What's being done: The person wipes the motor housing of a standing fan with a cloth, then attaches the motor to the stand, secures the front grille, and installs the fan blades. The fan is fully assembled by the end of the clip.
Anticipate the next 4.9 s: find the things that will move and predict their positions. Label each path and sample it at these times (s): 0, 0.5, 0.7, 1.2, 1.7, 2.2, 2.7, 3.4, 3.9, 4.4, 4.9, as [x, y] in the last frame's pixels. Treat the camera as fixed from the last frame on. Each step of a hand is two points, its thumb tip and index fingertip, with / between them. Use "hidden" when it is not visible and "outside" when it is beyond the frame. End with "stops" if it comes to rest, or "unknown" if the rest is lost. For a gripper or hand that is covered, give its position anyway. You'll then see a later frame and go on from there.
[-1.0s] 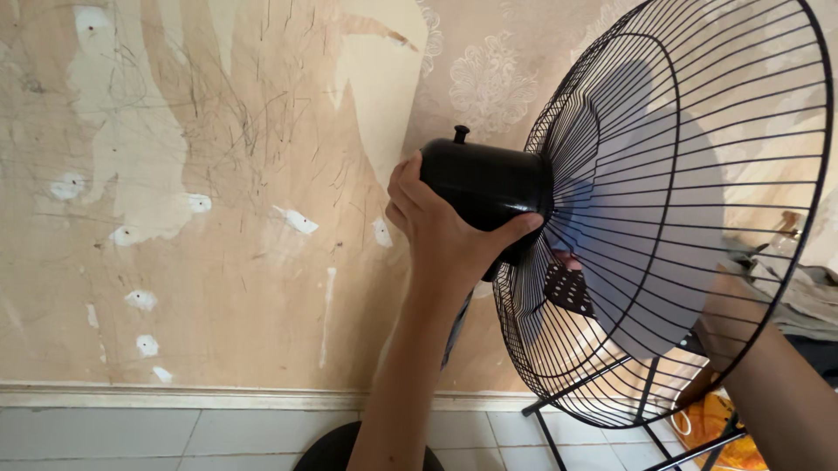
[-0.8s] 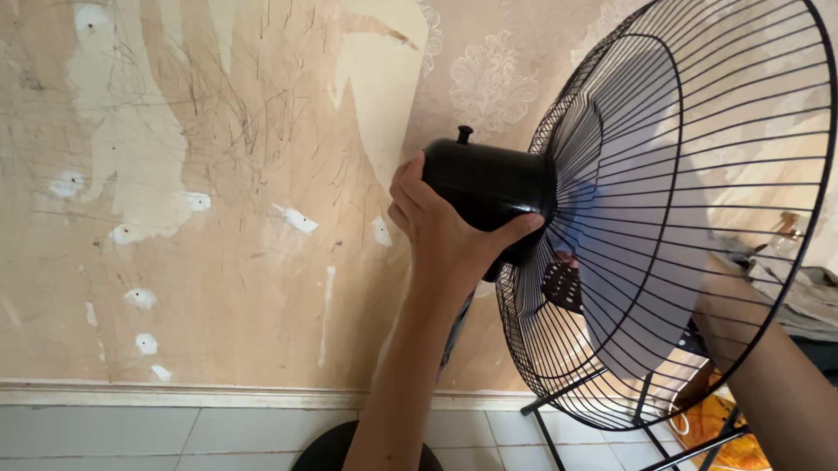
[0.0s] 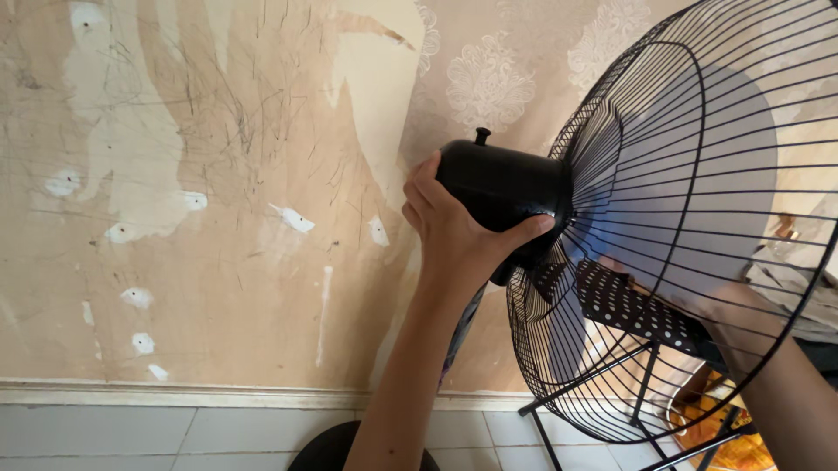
black standing fan with wire rear grille: [570, 220] [570, 218] [569, 218] [569, 218] [575, 222] [582, 229] [583, 231] [583, 231] [573, 228] [508, 229] [519, 236]
translucent blue fan blades: [626, 222] [624, 220] [624, 220] [626, 221] [629, 225] [640, 232] [647, 231] [647, 233] [633, 234] [680, 247] [648, 254]
left hand: [548, 225]/[434, 155] [548, 222]/[434, 156] [548, 221]/[431, 153] [542, 228]/[448, 133] [547, 233]/[457, 138] [554, 238]/[465, 143] [556, 238]/[466, 145] [558, 240]/[469, 145] [545, 234]/[462, 146] [494, 234]/[422, 155] [500, 244]/[427, 161]
right hand: [621, 235]/[611, 221] [635, 225]/[623, 212] [633, 224]/[620, 211] [632, 228]/[614, 211] [638, 255]/[627, 251] [661, 255]/[654, 240] [651, 234]/[647, 222] [672, 215]/[653, 215] [670, 244]/[642, 251] [687, 241]/[657, 240] [641, 236]/[623, 232]

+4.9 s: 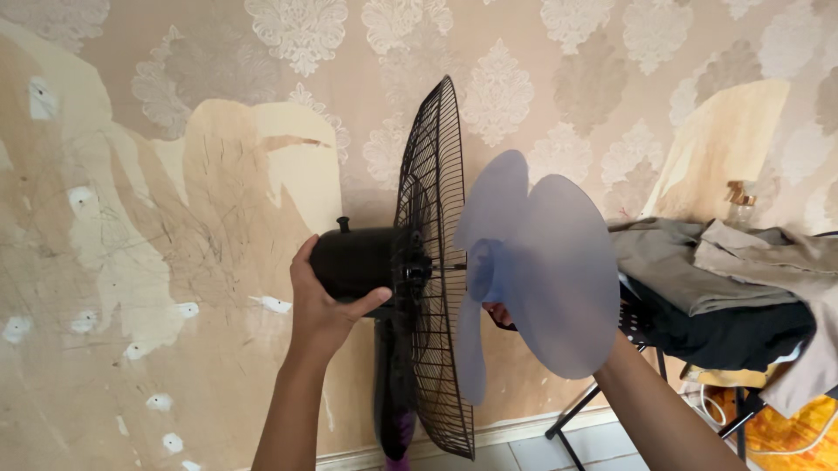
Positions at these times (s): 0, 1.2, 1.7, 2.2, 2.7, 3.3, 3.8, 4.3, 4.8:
black standing fan with wire rear grille: [409, 280] [416, 283] [418, 280] [426, 281] [426, 279] [392, 285] [403, 288] [400, 298] [383, 291]
translucent blue fan blades: [513, 271] [513, 263] [502, 263] [487, 266] [486, 266] [441, 272] [453, 280] [434, 275] [383, 274]
left hand: [388, 292]/[315, 238] [397, 294]/[320, 240] [400, 293]/[317, 240] [408, 297]/[319, 243] [413, 295]/[319, 243] [360, 304]/[290, 276] [442, 446]/[375, 409] [421, 433]/[393, 395] [348, 406]/[336, 373]
right hand: [497, 258]/[493, 255] [501, 274]/[489, 275] [497, 264]/[486, 264] [487, 268]/[482, 269] [486, 273]/[468, 286] [464, 271]/[468, 295] [491, 290]/[486, 317] [485, 356]/[484, 349] [458, 375]/[457, 365]

